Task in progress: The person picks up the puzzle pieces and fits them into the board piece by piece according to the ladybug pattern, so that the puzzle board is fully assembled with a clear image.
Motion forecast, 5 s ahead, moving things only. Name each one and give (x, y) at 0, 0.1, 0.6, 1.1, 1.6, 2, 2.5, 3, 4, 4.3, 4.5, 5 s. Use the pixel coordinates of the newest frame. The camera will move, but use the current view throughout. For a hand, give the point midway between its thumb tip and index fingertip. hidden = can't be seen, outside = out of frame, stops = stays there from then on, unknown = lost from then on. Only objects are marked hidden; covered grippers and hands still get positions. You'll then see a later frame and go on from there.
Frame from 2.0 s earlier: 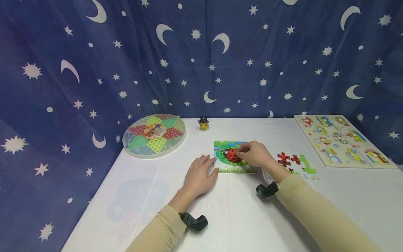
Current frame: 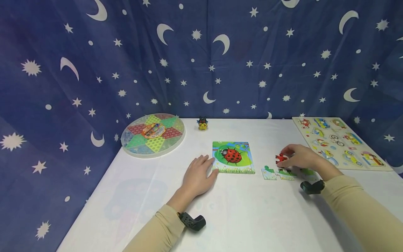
red spotted puzzle piece: (281, 160) (280, 160) (280, 156) (273, 154) (263, 154) (253, 155) (247, 155) (241, 156) (234, 154) (232, 154) stops
right hand: (279, 159) (279, 160) (277, 158) (270, 154) (260, 152) (251, 154) (245, 154) (241, 156) (233, 154) stops

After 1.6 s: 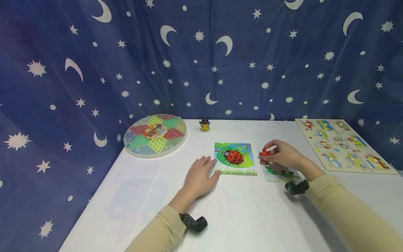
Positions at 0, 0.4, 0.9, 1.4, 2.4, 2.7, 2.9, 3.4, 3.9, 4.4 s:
red spotted puzzle piece: (265, 155) (255, 157) (249, 157) (244, 157) (236, 155) stops
right hand: (262, 154) (253, 155) (247, 156) (243, 157) (235, 155) (234, 156) (234, 157) (233, 157) (244, 155) (259, 154)

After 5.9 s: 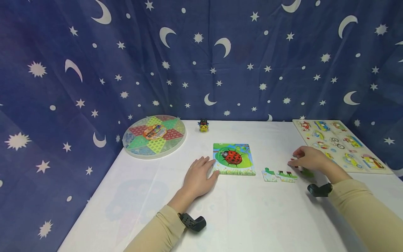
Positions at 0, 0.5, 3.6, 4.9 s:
red and green puzzle piece: (295, 163) (297, 161) (263, 157) (246, 156)
right hand: (292, 160) (299, 163) (262, 157) (244, 157)

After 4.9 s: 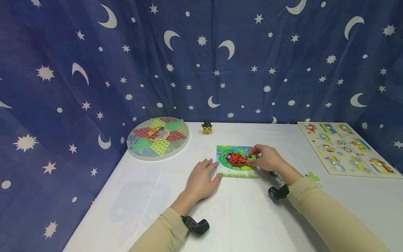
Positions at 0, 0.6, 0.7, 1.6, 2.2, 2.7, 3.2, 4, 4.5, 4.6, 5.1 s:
green and white corner puzzle piece: (274, 177) (274, 177) (274, 177) (274, 177) (274, 177) (274, 177) (274, 177) (270, 173) (259, 166) (257, 166) (250, 167)
right hand: (248, 159) (244, 160) (244, 160) (246, 162) (245, 158) (256, 159) (266, 170) (268, 174) (257, 167) (255, 167) (250, 168)

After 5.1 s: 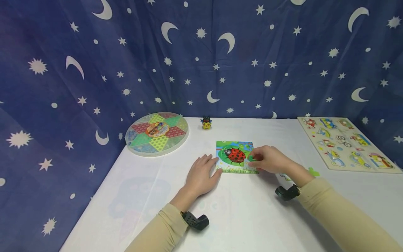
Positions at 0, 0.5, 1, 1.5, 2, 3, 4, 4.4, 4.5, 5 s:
green and white corner puzzle piece: (250, 163) (248, 163) (240, 162) (235, 163) (231, 163) (225, 162) (222, 163) stops
right hand: (250, 164) (248, 165) (239, 161) (234, 161) (230, 161) (224, 161) stops

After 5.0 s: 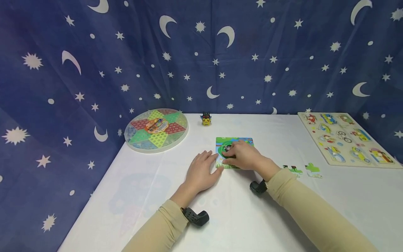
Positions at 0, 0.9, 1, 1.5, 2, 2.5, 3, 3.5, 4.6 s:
grass puzzle piece with dark tabs: (293, 170) (293, 170) (293, 170) (293, 170) (293, 170) (293, 170) (290, 169) (277, 165) (255, 162)
right hand: (222, 159) (231, 159) (233, 158) (252, 156) (270, 159) (283, 168) (286, 172) (273, 166) (254, 159)

